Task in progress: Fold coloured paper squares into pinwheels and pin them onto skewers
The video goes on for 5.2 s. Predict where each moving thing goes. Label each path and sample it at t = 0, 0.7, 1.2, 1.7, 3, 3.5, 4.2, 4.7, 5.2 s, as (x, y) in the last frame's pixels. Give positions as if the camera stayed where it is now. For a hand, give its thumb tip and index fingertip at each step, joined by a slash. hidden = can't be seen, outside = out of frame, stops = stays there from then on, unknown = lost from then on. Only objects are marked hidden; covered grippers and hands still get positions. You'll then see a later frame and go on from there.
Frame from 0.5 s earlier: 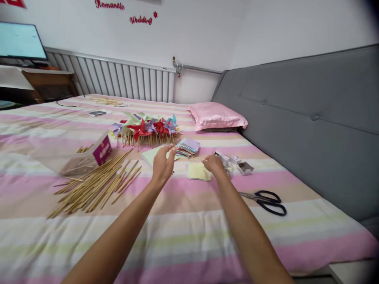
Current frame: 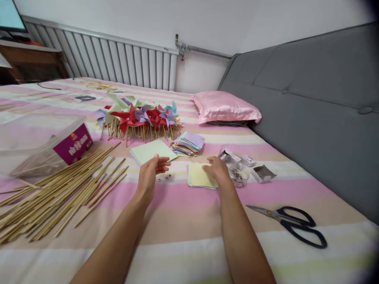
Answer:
yellow paper square: (201, 175) (182, 147) (169, 166) (169, 166) (170, 169) (170, 170) (173, 171) stops
left hand: (160, 154)/(170, 160) (159, 155)/(179, 172) (164, 163)/(165, 159) (164, 162)/(166, 158) (170, 166)/(174, 167) (168, 164)/(171, 168) (171, 164)/(174, 172) (175, 170)/(175, 172) (174, 172)/(175, 171)
right hand: (204, 165)/(206, 158) (199, 148)/(200, 141) (188, 170)/(185, 161) (178, 177)/(173, 172) (177, 172)/(179, 171) (174, 176)/(178, 176) (175, 171)/(181, 171) (176, 170)/(182, 172) (175, 170)/(179, 165)

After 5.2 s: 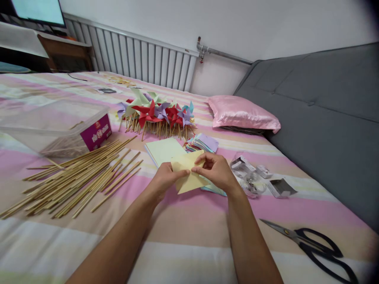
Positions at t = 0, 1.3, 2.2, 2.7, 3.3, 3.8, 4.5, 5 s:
yellow paper square: (190, 170) (179, 158) (181, 155) (183, 155) (184, 155) (177, 154) (190, 158) (190, 168)
left hand: (192, 172)/(192, 170) (178, 159)/(179, 151) (184, 159)/(183, 157) (186, 160)/(185, 157) (187, 160)/(185, 158) (181, 156)/(180, 153) (183, 156)/(185, 162) (192, 168)/(191, 166)
right hand: (192, 169)/(196, 165) (195, 180)/(186, 171) (188, 162)/(189, 165) (189, 157)/(191, 162) (188, 157)/(192, 163) (183, 157)/(199, 143) (194, 157)/(194, 158) (190, 168)/(191, 167)

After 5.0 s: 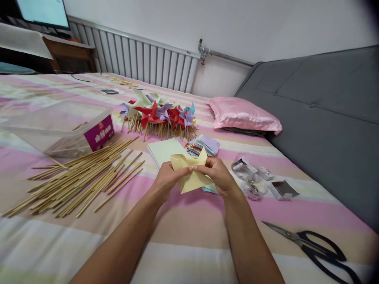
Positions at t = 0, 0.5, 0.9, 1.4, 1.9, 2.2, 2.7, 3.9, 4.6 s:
yellow paper square: (192, 169) (190, 167) (190, 168) (180, 160) (181, 159) (181, 157) (182, 157) (186, 158) (194, 170)
left hand: (194, 169)/(193, 167) (191, 166)/(189, 162) (192, 168)/(191, 162) (181, 160)/(178, 156) (181, 159)/(179, 157) (182, 158)/(180, 157) (185, 159)/(183, 156) (187, 158)/(184, 156) (196, 167)/(193, 171)
right hand: (192, 169)/(193, 168) (194, 164)/(193, 163) (198, 159)/(199, 161) (196, 169)/(192, 163) (186, 170)/(182, 169) (185, 162)/(185, 165) (189, 157)/(189, 164) (188, 157)/(189, 161) (196, 168)/(198, 169)

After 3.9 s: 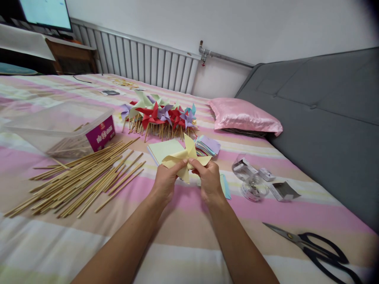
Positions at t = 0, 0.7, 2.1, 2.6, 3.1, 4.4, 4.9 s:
yellow paper square: (188, 159) (196, 170) (176, 158) (178, 157) (181, 157) (147, 188) (155, 189)
left hand: (188, 159)/(185, 156) (198, 168)/(194, 172) (176, 159)/(176, 161) (179, 159)/(178, 164) (184, 159)/(182, 163) (150, 187)/(147, 192) (157, 188)/(155, 190)
right hand: (189, 158)/(190, 161) (198, 168)/(200, 170) (179, 171)/(177, 170) (184, 161)/(184, 166) (186, 160)/(186, 163) (182, 185)/(176, 184) (182, 178)/(177, 177)

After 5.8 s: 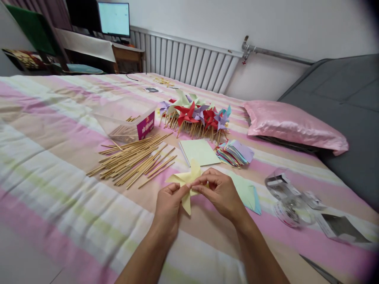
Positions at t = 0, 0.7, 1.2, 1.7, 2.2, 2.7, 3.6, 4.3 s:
yellow paper square: (189, 184) (187, 183) (189, 178) (191, 179) (190, 179) (191, 179) (193, 178) (198, 181)
left hand: (193, 183)/(188, 191) (191, 185)/(189, 190) (190, 184)/(189, 183) (189, 186)/(188, 188) (188, 186)/(187, 189) (189, 185)/(189, 188) (191, 187)/(191, 185) (195, 190)/(194, 191)
right hand: (193, 186)/(190, 184) (190, 185)/(190, 187) (190, 184)/(196, 170) (191, 185)/(186, 181) (190, 184)/(186, 180) (191, 184)/(187, 180) (192, 183)/(189, 181) (195, 184)/(192, 183)

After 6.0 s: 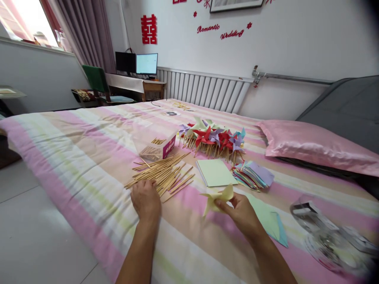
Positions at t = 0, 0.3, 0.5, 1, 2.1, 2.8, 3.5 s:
yellow paper square: (217, 198) (232, 200) (250, 202) (255, 207) (236, 208) stops
bamboo skewer: hidden (196, 179) (221, 193) (235, 203) (229, 203) stops
left hand: (154, 183)/(156, 183) (188, 187)/(190, 189) (217, 202)/(217, 204) (225, 209)/(227, 213) (224, 212)/(230, 214) (221, 210)/(227, 207) (221, 210)/(227, 207)
right hand: (214, 201)/(212, 196) (229, 201)/(227, 200) (253, 200)/(248, 197) (265, 206)/(255, 204) (239, 205)/(240, 204) stops

